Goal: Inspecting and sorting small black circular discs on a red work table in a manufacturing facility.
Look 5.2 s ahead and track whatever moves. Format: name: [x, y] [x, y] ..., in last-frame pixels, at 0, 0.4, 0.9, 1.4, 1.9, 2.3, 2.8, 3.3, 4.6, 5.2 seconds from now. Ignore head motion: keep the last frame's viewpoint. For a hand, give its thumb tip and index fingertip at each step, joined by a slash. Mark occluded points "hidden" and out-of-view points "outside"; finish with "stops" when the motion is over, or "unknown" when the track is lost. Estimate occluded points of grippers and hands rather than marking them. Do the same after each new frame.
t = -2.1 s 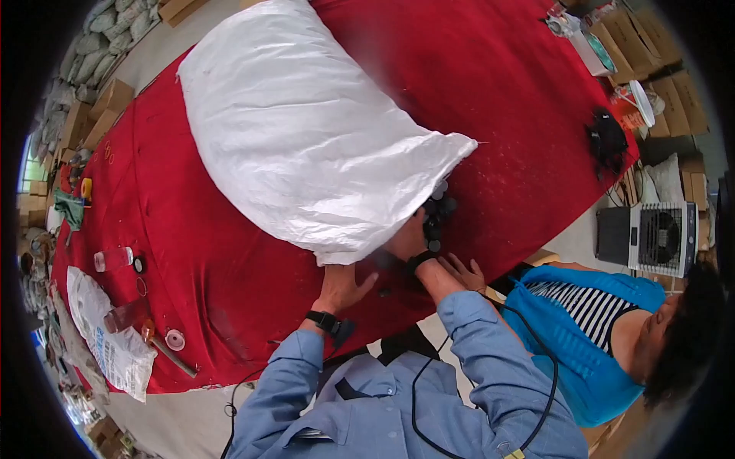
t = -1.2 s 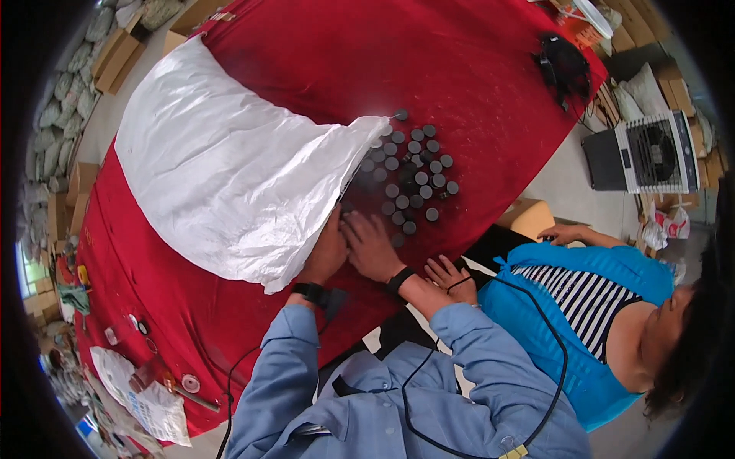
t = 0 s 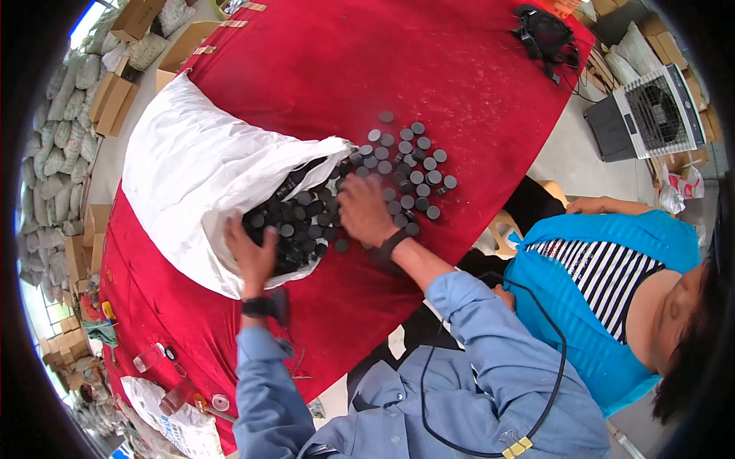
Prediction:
pile of loose black discs: [402, 174] [391, 183] [388, 193] [400, 199] stops
small stack of black discs: hidden hidden hidden hidden hidden [408, 231] [406, 253] [400, 366] [455, 381] [471, 391]
single black disc: hidden hidden hidden hidden [347, 300] [350, 305] [354, 289] [384, 361] [415, 372] [441, 376]
left hand: [268, 231]/[235, 212] [325, 230]/[303, 199] [359, 271]/[347, 243] [362, 307]/[347, 285] [372, 343]/[352, 335] [359, 306]/[342, 297] [364, 302]/[349, 283] [392, 379]/[375, 361] [411, 383]/[409, 369] [431, 383]/[437, 373]
right hand: [343, 215]/[339, 193] [329, 191]/[331, 168] [384, 220]/[376, 196] [435, 217]/[438, 197] [415, 248]/[414, 226] [405, 250]/[406, 236] [403, 267]/[398, 251] [399, 382]/[388, 350] [424, 392]/[435, 369] [438, 392]/[453, 384]

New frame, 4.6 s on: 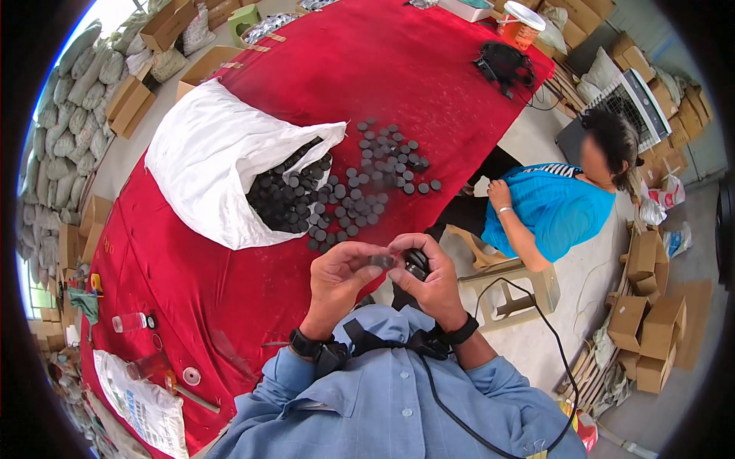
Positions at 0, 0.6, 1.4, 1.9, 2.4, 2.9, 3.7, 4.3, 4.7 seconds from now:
small stack of black discs: [417, 263] [435, 278] [484, 304] [493, 288] [512, 290] [495, 304] [478, 331] [466, 349] [441, 345]
single black disc: [382, 262] [406, 272] [455, 289] [471, 273] [492, 273] [483, 285] hidden hidden hidden
left hand: [379, 269]/[376, 250] [398, 279]/[401, 261] [443, 288]/[450, 277] [466, 276]/[469, 267] [490, 272]/[488, 268] [485, 284]/[482, 282] [472, 305]/[470, 318] [463, 325]/[454, 326] [445, 330]/[437, 335]
right hand: [390, 274]/[398, 248] [404, 282]/[414, 263] [460, 299]/[474, 281] [483, 286]/[492, 278] [507, 288]/[513, 284] [491, 302]/[498, 296] [465, 335]/[474, 340] [456, 348]/[475, 338] [431, 350]/[452, 336]

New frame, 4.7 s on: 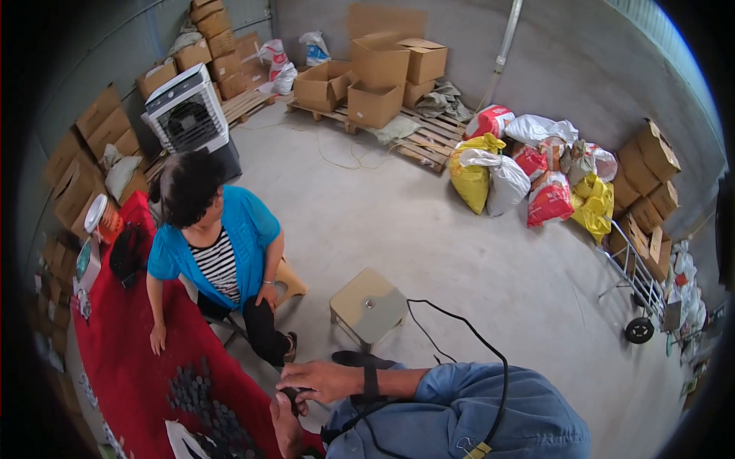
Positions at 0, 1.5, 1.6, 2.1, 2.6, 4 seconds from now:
left hand: [284, 391]/[298, 390] [299, 368]/[286, 347] [300, 359]/[287, 338] [304, 386]/[298, 370] [328, 398]/[325, 386] [545, 256]/[542, 255]
right hand: [302, 403]/[282, 388] [298, 373]/[294, 359] [297, 372]/[294, 357] [310, 376]/[311, 362] [397, 394]/[398, 384] [607, 286]/[606, 288]

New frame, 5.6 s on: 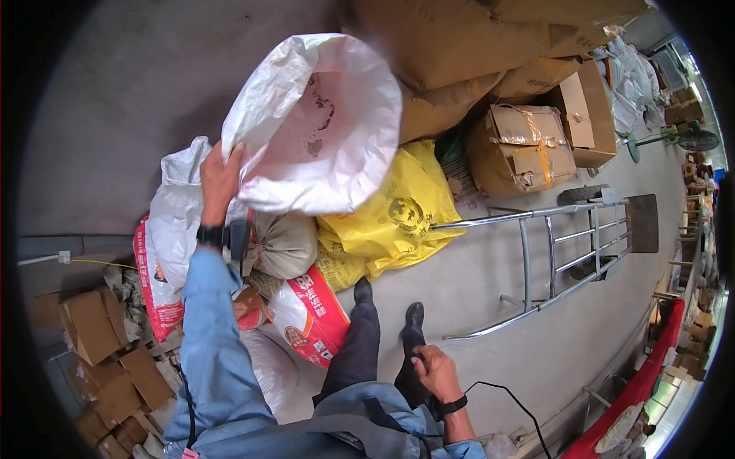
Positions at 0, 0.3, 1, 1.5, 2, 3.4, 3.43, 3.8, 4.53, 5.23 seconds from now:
small stack of black discs: [419, 358] [446, 302] hidden hidden hidden hidden hidden hidden hidden hidden
red and white empty feed sack: [316, 124] [335, 154] [426, 301] [409, 371] outside [395, 405] [398, 410] [397, 396] [425, 381] [440, 397]
left hand: [241, 149]/[236, 143] [231, 176]/[224, 163] [336, 383]/[323, 370] [287, 355]/[265, 341] outside/[219, 454] [351, 432]/[338, 435] [353, 430]/[342, 434] [355, 425]/[343, 425] [377, 418]/[365, 417] [399, 430]/[398, 427]
right hand: [417, 358]/[418, 350] [437, 305]/[435, 294] [384, 251]/[385, 241] [373, 322]/[378, 313] outside/[320, 416] [501, 311]/[496, 296] [507, 311]/[501, 295] [460, 327]/[466, 308] [495, 285]/[499, 284] [504, 303]/[505, 304]

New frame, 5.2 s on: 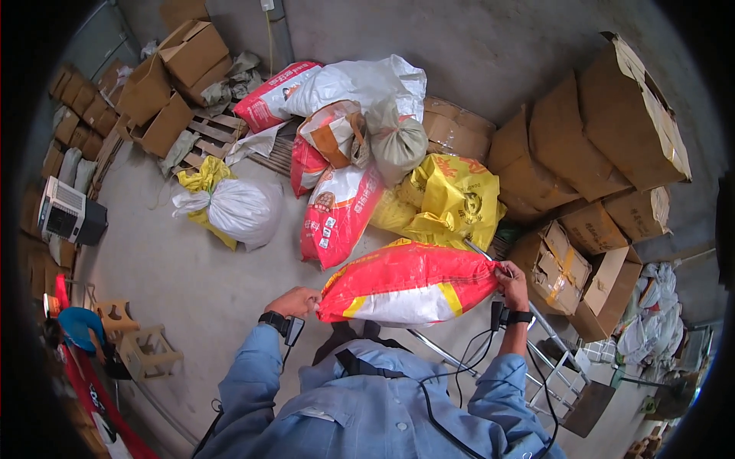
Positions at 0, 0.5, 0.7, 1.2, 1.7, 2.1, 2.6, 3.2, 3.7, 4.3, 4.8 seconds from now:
red and white empty feed sack: [408, 285] [404, 267] [390, 271] [345, 269] [244, 271] [181, 291] [143, 297] [103, 254] [84, 231] [63, 211] [68, 222]
left hand: [318, 314]/[318, 313] [297, 276]/[301, 274] [297, 279]/[298, 278] [253, 293]/[255, 291] [182, 303]/[182, 303] [137, 323]/[138, 324] [114, 326]/[115, 327] [119, 324]/[122, 326] [101, 261]/[103, 263] [80, 250]/[83, 254] [72, 254]/[76, 253]
right hand: [497, 271]/[498, 271] [507, 251]/[506, 250] [482, 256]/[481, 252] [458, 231]/[455, 221] [339, 226]/[338, 220] [248, 236]/[245, 232] [175, 239]/[177, 240] [120, 208]/[116, 204] [77, 193]/[74, 193] [56, 180]/[57, 174] [59, 174]/[61, 171]

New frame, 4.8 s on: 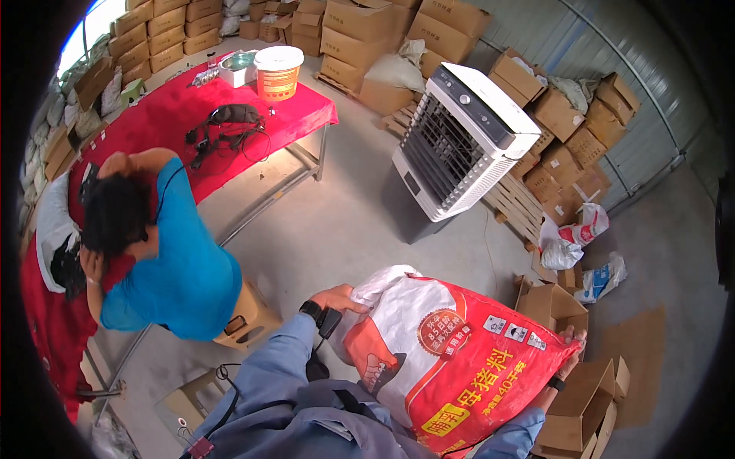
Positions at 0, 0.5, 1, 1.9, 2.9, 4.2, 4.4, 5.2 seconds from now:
small stack of black discs: hidden hidden [400, 119] [344, 66] [330, 54] [289, 39] [282, 45] hidden
red and white empty feed sack: [448, 356] [385, 236] [325, 184] [310, 164] [305, 184] [306, 261] [298, 250] [308, 258]
left hand: [364, 311]/[366, 302] [309, 217]/[309, 216] [251, 188]/[250, 189] [261, 189]/[254, 199] [271, 224]/[260, 242] [329, 261]/[318, 274] [322, 249]/[312, 259] [338, 241]/[334, 258]
right hand: [576, 344]/[577, 339] [473, 229]/[476, 225] [400, 127]/[397, 116] [350, 65]/[342, 65] [331, 55]/[329, 55] [288, 39]/[287, 40] [283, 46]/[282, 46] [272, 61]/[272, 63]

